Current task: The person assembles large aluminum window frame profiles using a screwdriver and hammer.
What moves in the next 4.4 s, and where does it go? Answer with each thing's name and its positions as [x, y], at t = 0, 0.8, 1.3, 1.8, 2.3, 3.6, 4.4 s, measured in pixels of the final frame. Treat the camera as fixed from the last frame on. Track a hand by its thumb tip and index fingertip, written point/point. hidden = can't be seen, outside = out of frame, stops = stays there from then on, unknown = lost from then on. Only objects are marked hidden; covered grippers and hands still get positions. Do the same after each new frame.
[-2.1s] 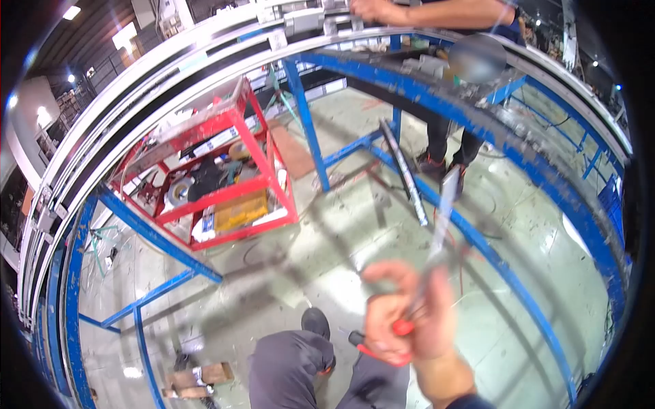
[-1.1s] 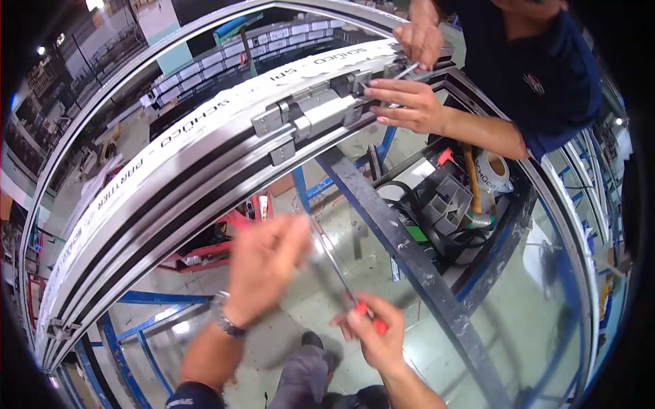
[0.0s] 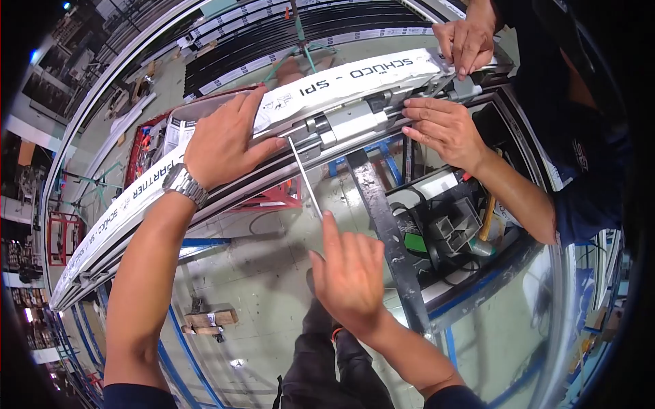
right hand: [323, 248]/[329, 215] [313, 253]/[324, 218] [330, 241]/[321, 230] [344, 226]/[317, 219] [319, 240]/[322, 226] [324, 236]/[334, 217] [334, 230]/[313, 228]

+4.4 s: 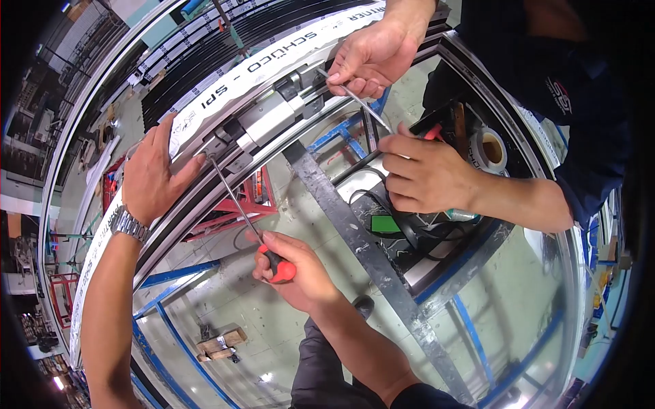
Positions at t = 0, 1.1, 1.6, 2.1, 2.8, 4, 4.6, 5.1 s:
red-handled T-grip screwdriver: [252, 227] hidden hidden hidden [393, 130] [394, 94] [397, 113] [387, 87]

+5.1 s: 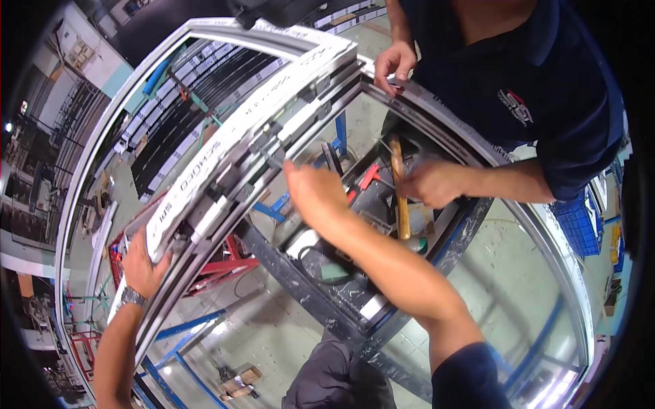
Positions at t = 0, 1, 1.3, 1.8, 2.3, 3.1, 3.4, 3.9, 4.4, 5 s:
red-handled T-grip screwdriver: [287, 170] [289, 193] [282, 194] [277, 190] [329, 179] [354, 114] [365, 99] [364, 104] [367, 108] [358, 115]
right hand: [292, 181]/[297, 181] [276, 174]/[282, 182] [272, 179]/[278, 182] [271, 178]/[277, 186] [327, 174]/[328, 181] [358, 114]/[349, 112] [370, 109]/[363, 99] [375, 112]/[377, 113] [363, 107]/[362, 112] [354, 111]/[350, 123]

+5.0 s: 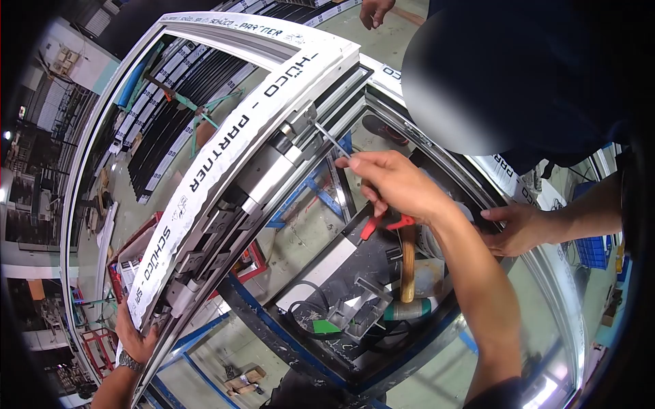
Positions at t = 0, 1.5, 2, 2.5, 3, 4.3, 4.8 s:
red-handled T-grip screwdriver: [358, 169] [424, 337] [584, 308] [582, 290] hidden hidden hidden
left hand: [151, 328]/[124, 297] [159, 315]/[131, 297] [160, 315]/[130, 284] [201, 247]/[156, 210] [200, 252]/[162, 224] [200, 256]/[163, 218] [176, 258]/[145, 223]
right hand: [352, 165]/[346, 177] [389, 362]/[390, 360] [576, 275]/[582, 270] [576, 258]/[569, 270] [575, 259]/[570, 274] [573, 266]/[567, 278] [571, 275]/[568, 283]

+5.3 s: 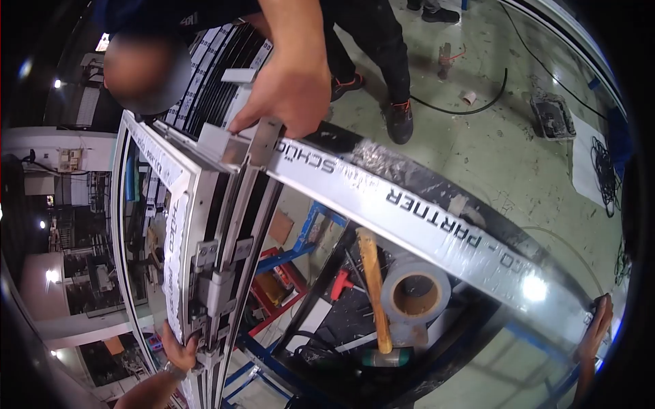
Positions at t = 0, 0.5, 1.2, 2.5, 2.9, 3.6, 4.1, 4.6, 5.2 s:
left hand: [192, 339]/[165, 319] [196, 335]/[168, 313] [193, 340]/[159, 322] [203, 358]/[166, 343] stops
right hand: [598, 314]/[604, 296] [605, 296]/[608, 285] [604, 294]/[600, 293] [602, 295]/[602, 283] stops

